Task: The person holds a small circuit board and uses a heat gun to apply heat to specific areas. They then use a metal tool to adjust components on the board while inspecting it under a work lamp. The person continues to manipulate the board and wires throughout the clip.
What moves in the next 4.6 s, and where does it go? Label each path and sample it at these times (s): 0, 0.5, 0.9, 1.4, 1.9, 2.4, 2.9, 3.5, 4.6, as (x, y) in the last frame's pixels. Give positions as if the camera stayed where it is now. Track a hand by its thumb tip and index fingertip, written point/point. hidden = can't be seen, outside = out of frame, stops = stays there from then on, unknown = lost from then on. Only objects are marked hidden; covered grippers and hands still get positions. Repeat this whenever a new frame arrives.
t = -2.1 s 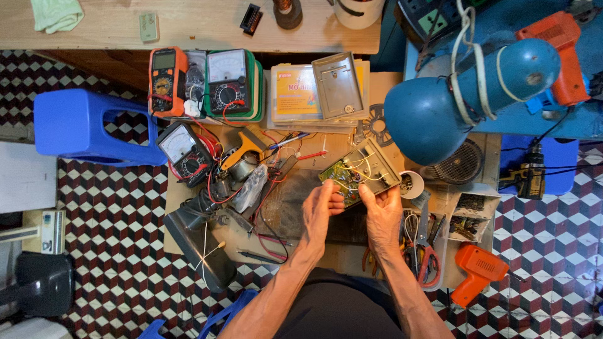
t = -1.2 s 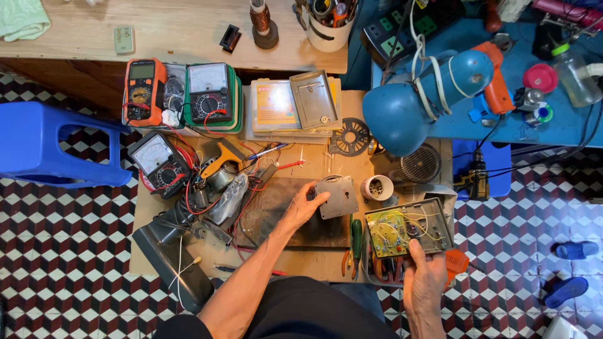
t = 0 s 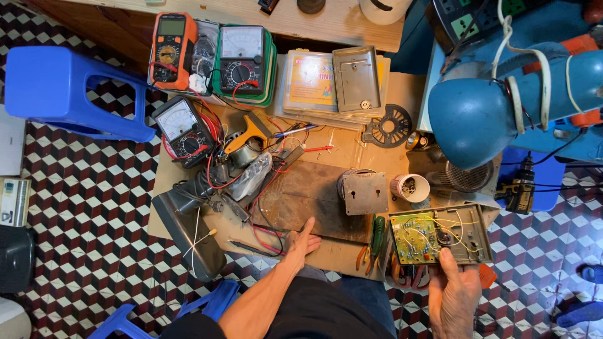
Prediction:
circuit board in open beige case: (438, 235) (424, 227) (415, 207) (399, 151) (396, 149) (389, 149) (369, 145) (388, 179) (387, 179)
small motor with square metal plate: (364, 192) (367, 182) (374, 170) (376, 182) stops
dark brown work board: (309, 200) (317, 192) (321, 183) (315, 180) stops
left hand: (317, 210)/(317, 227) (321, 201)/(318, 219) (330, 190)/(327, 207) (350, 167)/(352, 169) (366, 174)/(352, 158) (393, 163)/(393, 154) (400, 161)/(400, 152) (389, 159)/(390, 153) (390, 169)/(391, 159)
right hand: (444, 253)/(459, 237) (431, 244)/(439, 229) (422, 223)/(430, 206) (407, 158)/(411, 140) (410, 155)/(416, 140) (404, 156)/(409, 145) (406, 157)/(407, 147) (415, 157)/(414, 143) (409, 172)/(404, 174)

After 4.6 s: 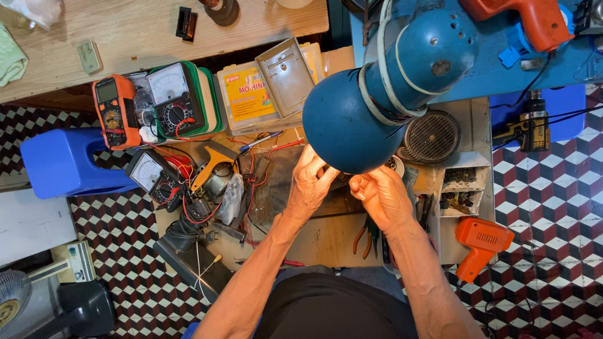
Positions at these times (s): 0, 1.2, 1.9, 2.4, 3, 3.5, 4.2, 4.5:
circuit board in open beige case: (343, 175) (314, 151) (350, 166) (360, 147) (360, 146) (362, 144) (369, 140) (362, 147)
orange soldering gun: (483, 238) (483, 238) (483, 236) (483, 235) (506, 223) (502, 210) (497, 216) (501, 217)
left hand: (341, 165)/(339, 153) (338, 166)/(340, 157) (343, 155)/(341, 151) (334, 155)/(332, 150) (335, 154)/(334, 150) (334, 157)/(335, 155) (339, 153)/(336, 144) (339, 151)/(334, 142)
right hand: (365, 160)/(360, 164) (358, 156)/(351, 163) (472, 250)/(489, 248) (469, 242)/(503, 244) (468, 223)/(469, 227) (467, 213)/(467, 216) (464, 218)/(464, 225) (463, 218)/(465, 224)

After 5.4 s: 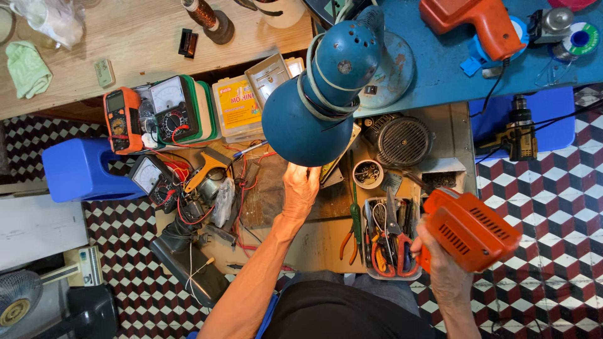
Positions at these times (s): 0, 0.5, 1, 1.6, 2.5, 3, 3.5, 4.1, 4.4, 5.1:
circuit board in open beige case: (339, 158) (327, 175) hidden hidden hidden hidden hidden hidden hidden hidden
orange soldering gun: (468, 232) (410, 203) (402, 201) (398, 195) (396, 190) stops
left hand: (317, 158)/(316, 151) (313, 163)/(314, 160) (311, 167)/(311, 154) (311, 170)/(313, 157) (315, 168)/(312, 160) stops
right hand: (421, 238)/(414, 226) (374, 229)/(367, 213) (362, 225)/(358, 211) (363, 210)/(360, 212) (362, 205)/(361, 210) (362, 202)/(363, 208) stops

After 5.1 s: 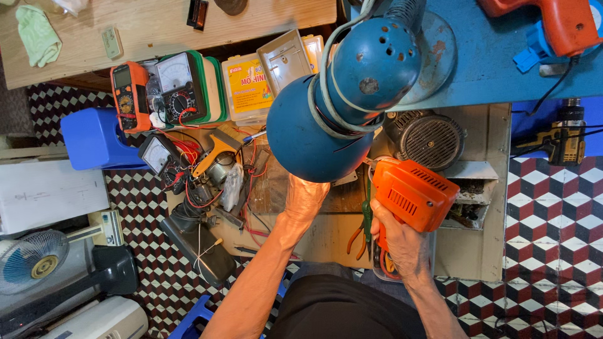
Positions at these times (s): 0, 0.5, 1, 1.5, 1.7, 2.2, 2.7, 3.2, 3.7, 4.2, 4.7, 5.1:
circuit board in open beige case: hidden hidden hidden hidden hidden hidden (362, 143) (361, 145) (310, 152) (311, 151) (309, 150) (334, 175)
orange soldering gun: (414, 195) (414, 195) (415, 195) (416, 195) (421, 197) (440, 222) (501, 274) (484, 261) (478, 262) stops
left hand: (328, 165)/(329, 158) (329, 165)/(329, 157) (329, 164)/(329, 156) (327, 163)/(328, 155) (328, 164)/(329, 156) (328, 165)/(324, 153) (327, 162)/(324, 149) (330, 162)/(331, 160) (333, 159)/(334, 151) (330, 158)/(332, 144) (331, 160)/(333, 150) (332, 163)/(331, 156)
right hand: (376, 206)/(374, 211) (375, 205)/(373, 209) (375, 206)/(373, 208) (376, 204)/(374, 208) (379, 208)/(379, 207) (393, 229)/(395, 221) (484, 271)/(521, 281) (472, 263)/(508, 261) (484, 267)/(537, 273) (414, 204)/(441, 182) (366, 148)/(373, 136) (362, 146)/(360, 140)

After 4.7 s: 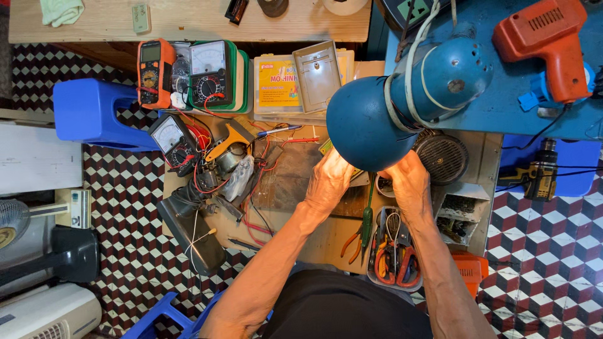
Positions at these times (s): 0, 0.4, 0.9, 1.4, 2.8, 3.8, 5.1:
circuit board in open beige case: (330, 149) (349, 176) (349, 177) (347, 176) (346, 177) hidden (345, 169)
left hand: (350, 161)/(355, 152) (349, 165)/(350, 157) (347, 164)/(349, 159) (336, 167)/(343, 161) (338, 165)/(337, 157) (342, 161)/(342, 155) (337, 163)/(335, 157)
right hand: (384, 155)/(388, 146) (380, 153)/(376, 148) (377, 158)/(373, 153) (366, 165)/(369, 151) (367, 165)/(366, 156) (374, 154)/(369, 152) (377, 153)/(372, 148)

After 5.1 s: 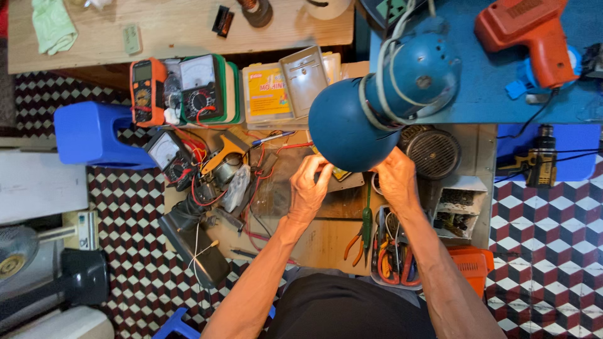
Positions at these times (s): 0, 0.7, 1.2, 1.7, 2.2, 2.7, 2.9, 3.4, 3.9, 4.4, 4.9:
circuit board in open beige case: (339, 171) (344, 169) (331, 151) (333, 148) stops
left hand: (331, 165)/(328, 161) (338, 168)/(337, 160) (340, 170)/(341, 165) stops
right hand: (369, 153)/(365, 148) (374, 172)/(377, 158) (351, 171)/(351, 160) (355, 165)/(355, 163) (351, 170)/(356, 164) (349, 166)/(351, 159) (349, 164)/(350, 157) (352, 163)/(354, 161) (361, 165)/(360, 171) (350, 167)/(351, 160) (357, 157)/(354, 166)

